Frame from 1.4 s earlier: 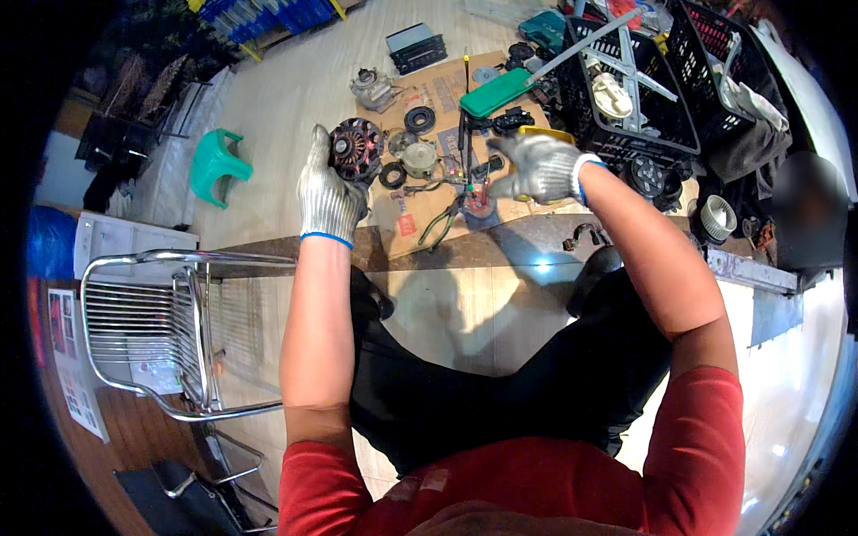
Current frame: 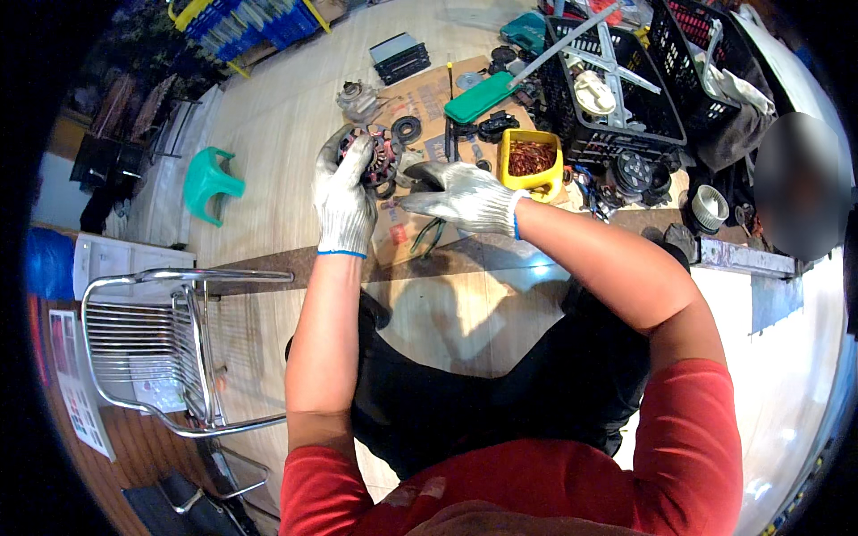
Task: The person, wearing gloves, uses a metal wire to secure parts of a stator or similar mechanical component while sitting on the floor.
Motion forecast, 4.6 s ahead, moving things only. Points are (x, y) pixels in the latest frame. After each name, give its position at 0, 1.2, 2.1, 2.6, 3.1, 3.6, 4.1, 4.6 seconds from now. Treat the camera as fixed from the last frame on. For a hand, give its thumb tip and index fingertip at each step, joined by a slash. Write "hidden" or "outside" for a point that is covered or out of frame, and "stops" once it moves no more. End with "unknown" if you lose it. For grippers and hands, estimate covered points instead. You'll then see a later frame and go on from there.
round motor stator with copper windings: (371, 155) (347, 160) (294, 163) (316, 165) (378, 153) (347, 158) (307, 161) (310, 159)
thin copper wire strand: hidden hidden (369, 164) (414, 163) (405, 167) (390, 174) (386, 176) hidden
left hand: (358, 139)/(355, 128) (321, 140)/(333, 137) (259, 149)/(279, 138) (287, 148)/(306, 143) (359, 138)/(359, 123) (349, 146)/(329, 130) (269, 142)/(306, 131) (279, 144)/(296, 139)
right hand: (410, 207)/(416, 184) (444, 201)/(449, 150) (453, 199)/(438, 181) (505, 187)/(512, 166) (396, 197)/(410, 181) (420, 188)/(423, 189) (464, 189)/(459, 185) (474, 196)/(472, 140)

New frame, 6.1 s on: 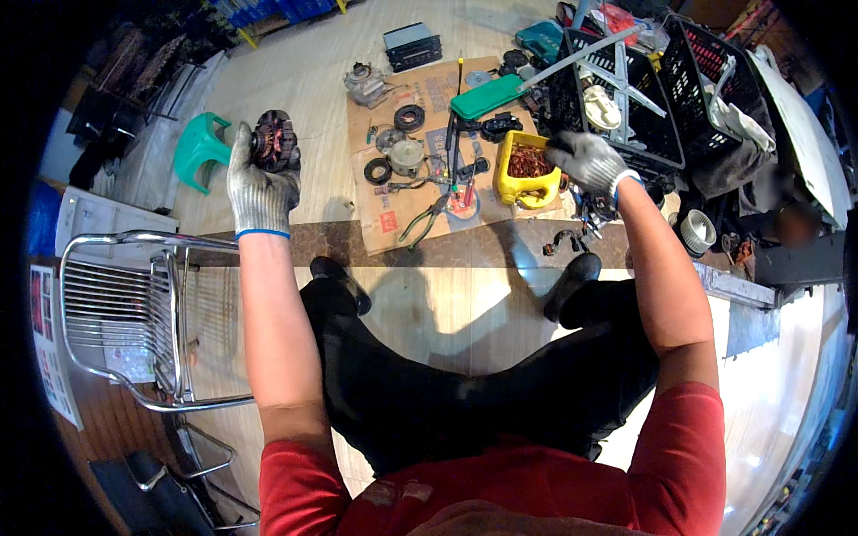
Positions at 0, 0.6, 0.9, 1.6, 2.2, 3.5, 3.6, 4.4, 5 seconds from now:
round motor stator with copper windings: (273, 142) (319, 134) (368, 128) (273, 139) (278, 143) (355, 130) (354, 131) (357, 153) (319, 132)
thin copper wire strand: (416, 145) hidden hidden (362, 145) hidden (396, 146) (394, 147) (434, 125) hidden
left hand: (238, 128)/(257, 120) (291, 109)/(309, 106) (336, 99)/(355, 97) (237, 125)/(257, 115) (247, 126)/(263, 120) (352, 114)/(335, 99) (353, 115)/(335, 100) (362, 133)/(360, 113) (292, 108)/(311, 105)
right hand: (547, 154)/(557, 142) (516, 75)/(531, 65) (403, 152)/(408, 125) (464, 184)/(462, 169) (537, 168)/(551, 162) (425, 167)/(414, 160) (429, 165)/(415, 157) (496, 118)/(492, 114) (505, 171)/(501, 160)

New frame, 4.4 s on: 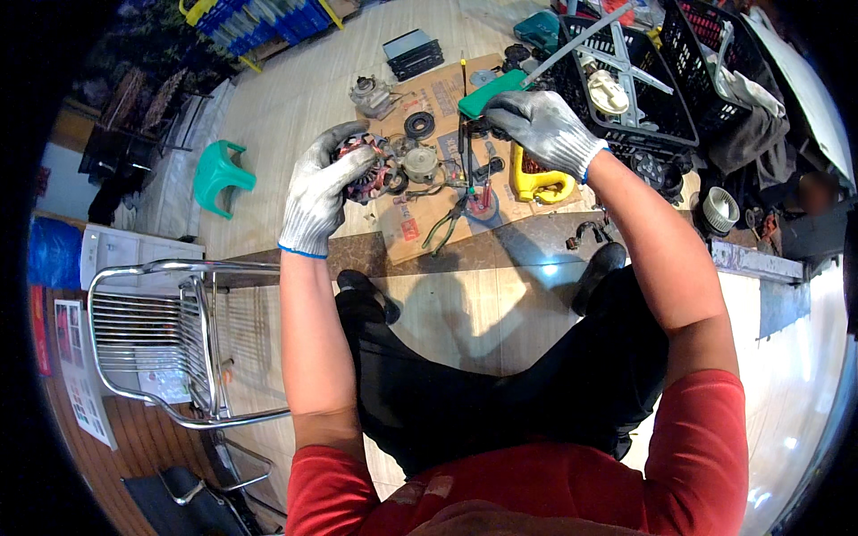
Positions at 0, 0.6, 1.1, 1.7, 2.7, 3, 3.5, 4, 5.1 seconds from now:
round motor stator with copper windings: (363, 167) (325, 151) (380, 149) (277, 157) (358, 156) (373, 150) (362, 160) (341, 154) (250, 183)
thin copper wire strand: (436, 131) hidden hidden (362, 168) hidden hidden (416, 141) (405, 158) (367, 179)
left hand: (364, 148)/(362, 128) (296, 131)/(314, 125) (353, 127)/(368, 119) (244, 146)/(265, 137) (330, 137)/(343, 128) (346, 133)/(353, 119) (358, 142)/(357, 120) (307, 133)/(337, 125) (216, 174)/(238, 164)
right hand: (496, 117)/(493, 114) (514, 169)/(510, 159) (419, 170)/(418, 140) (462, 208)/(443, 190) (403, 199)/(406, 146) (403, 188)/(408, 184) (450, 140)/(449, 134) (459, 174)/(460, 158) (506, 180)/(499, 169)

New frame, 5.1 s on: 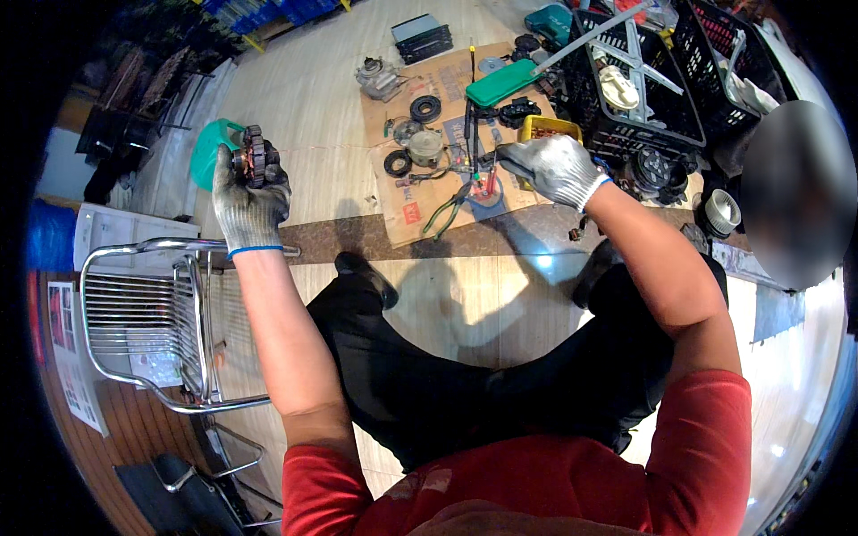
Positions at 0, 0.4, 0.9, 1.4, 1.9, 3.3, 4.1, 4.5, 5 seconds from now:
round motor stator with copper windings: (253, 157) (259, 155) (260, 162) (386, 135) (362, 128) (365, 132) (349, 133) (370, 129) (325, 136)
thin copper wire strand: (375, 157) hidden hidden hidden (406, 140) (407, 120) hidden hidden hidden
left hand: (218, 146)/(241, 136) (223, 146)/(253, 133) (227, 150)/(248, 139) (355, 104)/(375, 104) (323, 103)/(353, 98) (372, 112)/(354, 94) (314, 107)/(339, 102) (349, 105)/(372, 96) (305, 100)/(328, 94)
right hand: (518, 165)/(511, 154) (566, 156)/(563, 154) (592, 171)/(599, 160) (430, 154)/(419, 133) (453, 161)/(432, 154) (439, 128)/(437, 126) (434, 152)/(429, 99) (418, 151)/(430, 148) (431, 163)/(432, 154)

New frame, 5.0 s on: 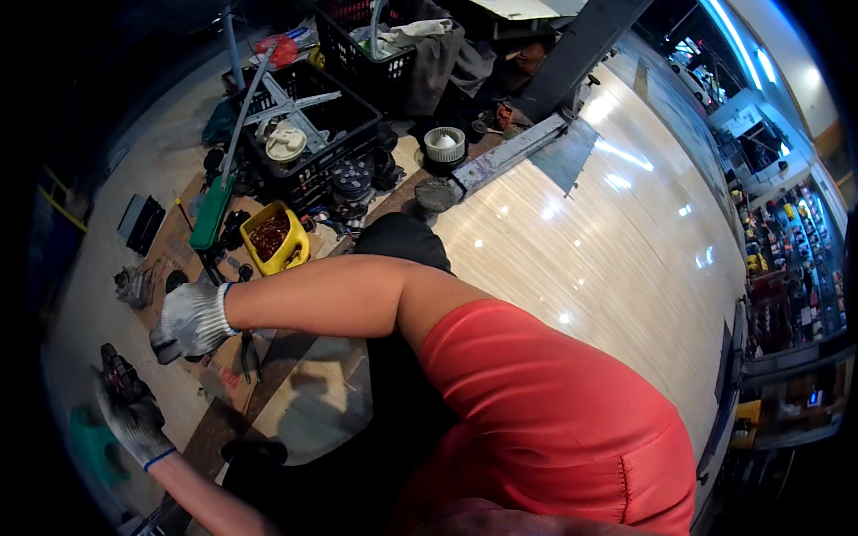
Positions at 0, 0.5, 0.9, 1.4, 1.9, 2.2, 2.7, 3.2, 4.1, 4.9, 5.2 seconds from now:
round motor stator with copper windings: (123, 382) (111, 429) (107, 419) (122, 380) (142, 343) (137, 353) (139, 364) (112, 388) (136, 358) (103, 414) (106, 436)
thin copper wire strand: hidden hidden hidden hidden hidden hidden (164, 312) hidden hidden (141, 382) (159, 382)
left hand: (95, 366)/(103, 348) (88, 421)/(88, 402) (85, 420)/(86, 396) (97, 379)/(104, 363) (120, 339)/(115, 323) (121, 341)/(113, 332) (114, 358)/(117, 333) (89, 387)/(96, 374) (109, 356)/(117, 343) (81, 418)/(89, 402) (86, 443)/(94, 422)
right hand: (183, 348)/(180, 340) (221, 299)/(214, 299) (272, 226)/(250, 221) (193, 276)/(186, 240) (168, 360)/(172, 349) (173, 352)/(173, 344) (188, 284)/(186, 285) (215, 283)/(194, 251) (158, 355)/(162, 347) (198, 348)/(193, 339) (229, 324)/(223, 313)

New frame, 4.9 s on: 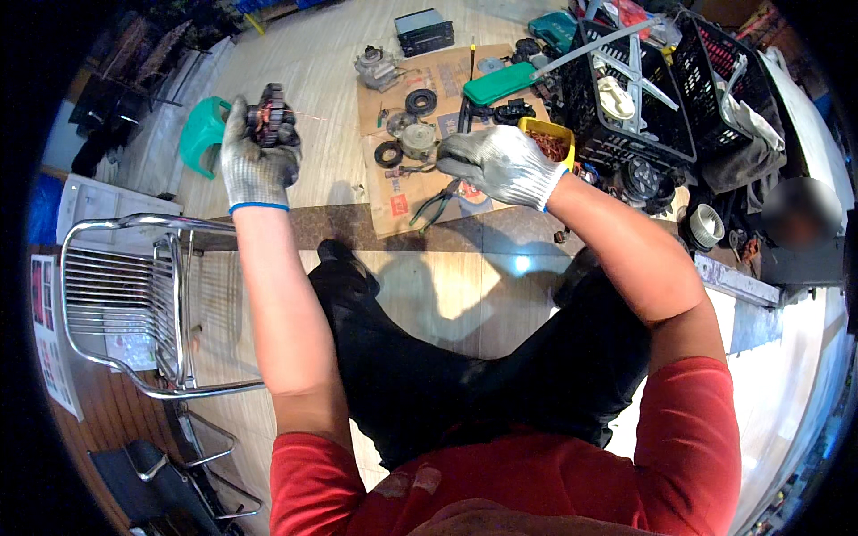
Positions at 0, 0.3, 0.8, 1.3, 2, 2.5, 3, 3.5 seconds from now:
round motor stator with copper windings: (269, 117) (248, 134) (246, 134) (228, 146) (374, 102) (351, 105) (331, 112) (392, 109)
thin copper wire strand: (355, 133) (369, 149) hidden hidden hidden (410, 98) (393, 136) hidden
left hand: (239, 98)/(266, 96) (216, 119)/(247, 114) (221, 117)/(234, 117) (205, 134)/(217, 125) (379, 93)/(362, 68) (368, 109)/(347, 74) (305, 91)/(320, 78) (376, 83)/(383, 70)
right hand: (450, 166)/(449, 156) (493, 179)/(495, 167) (556, 207)/(550, 199) (597, 232)/(596, 223) (397, 158)/(406, 109) (440, 119)/(437, 105) (449, 170)/(444, 153) (406, 131)/(415, 123)

